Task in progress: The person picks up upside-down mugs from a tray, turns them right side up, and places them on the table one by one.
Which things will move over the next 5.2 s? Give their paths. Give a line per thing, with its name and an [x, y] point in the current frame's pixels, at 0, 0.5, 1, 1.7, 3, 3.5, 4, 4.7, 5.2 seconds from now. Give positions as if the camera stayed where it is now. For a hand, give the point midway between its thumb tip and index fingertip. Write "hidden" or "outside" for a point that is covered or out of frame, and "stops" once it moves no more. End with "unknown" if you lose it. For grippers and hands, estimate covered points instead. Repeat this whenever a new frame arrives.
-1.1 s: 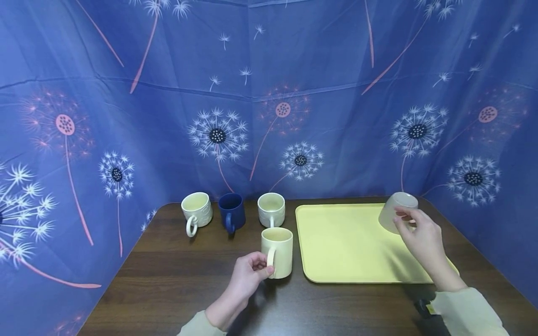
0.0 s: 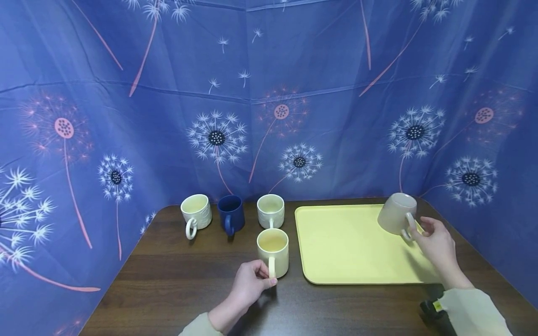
gray mug: [398, 214] [398, 214] [398, 214] [398, 215] [395, 220] [387, 224] [377, 229] [360, 235] [346, 242]
left hand: [279, 284] [281, 287] [280, 287] [271, 277] [270, 261] [268, 257] [269, 254] [273, 245] [281, 242]
right hand: [426, 224] [422, 232] [421, 236] [422, 237] [412, 224] unknown

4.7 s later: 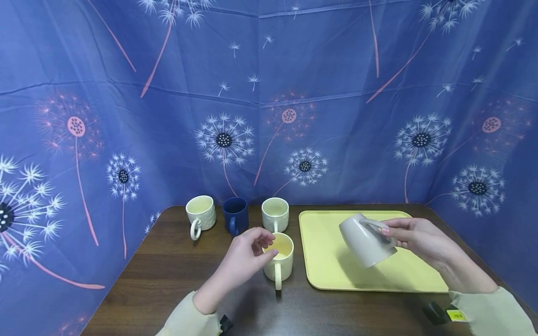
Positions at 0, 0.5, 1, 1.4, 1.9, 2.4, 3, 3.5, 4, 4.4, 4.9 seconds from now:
gray mug: [367, 240] [354, 247] [341, 253] [332, 262] [323, 273] [321, 280] [318, 273] [311, 266] [310, 263] [313, 264] [319, 268]
left hand: [280, 248] [288, 245] [298, 239] [310, 240] [318, 249] [321, 259] [315, 254] [307, 247] [303, 247] [305, 251] [306, 255]
right hand: [388, 230] [378, 233] [363, 240] [352, 247] [338, 256] [332, 260] [327, 252] stops

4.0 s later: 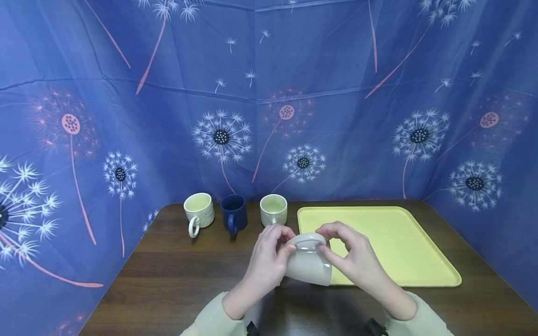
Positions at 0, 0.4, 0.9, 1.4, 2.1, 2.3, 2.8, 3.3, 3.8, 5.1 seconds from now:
gray mug: [308, 260] [311, 261] [317, 265] [324, 268] [325, 280] [325, 282] [324, 287] [319, 282] [303, 259] [243, 225]
left hand: [301, 244] [303, 248] [303, 252] [306, 260] [311, 272] [311, 274] [312, 277] [309, 275] [291, 261] [235, 240]
right hand: [323, 243] [325, 243] [326, 245] [326, 247] [318, 265] [317, 268] [316, 270] [314, 265] [330, 240] [351, 245]

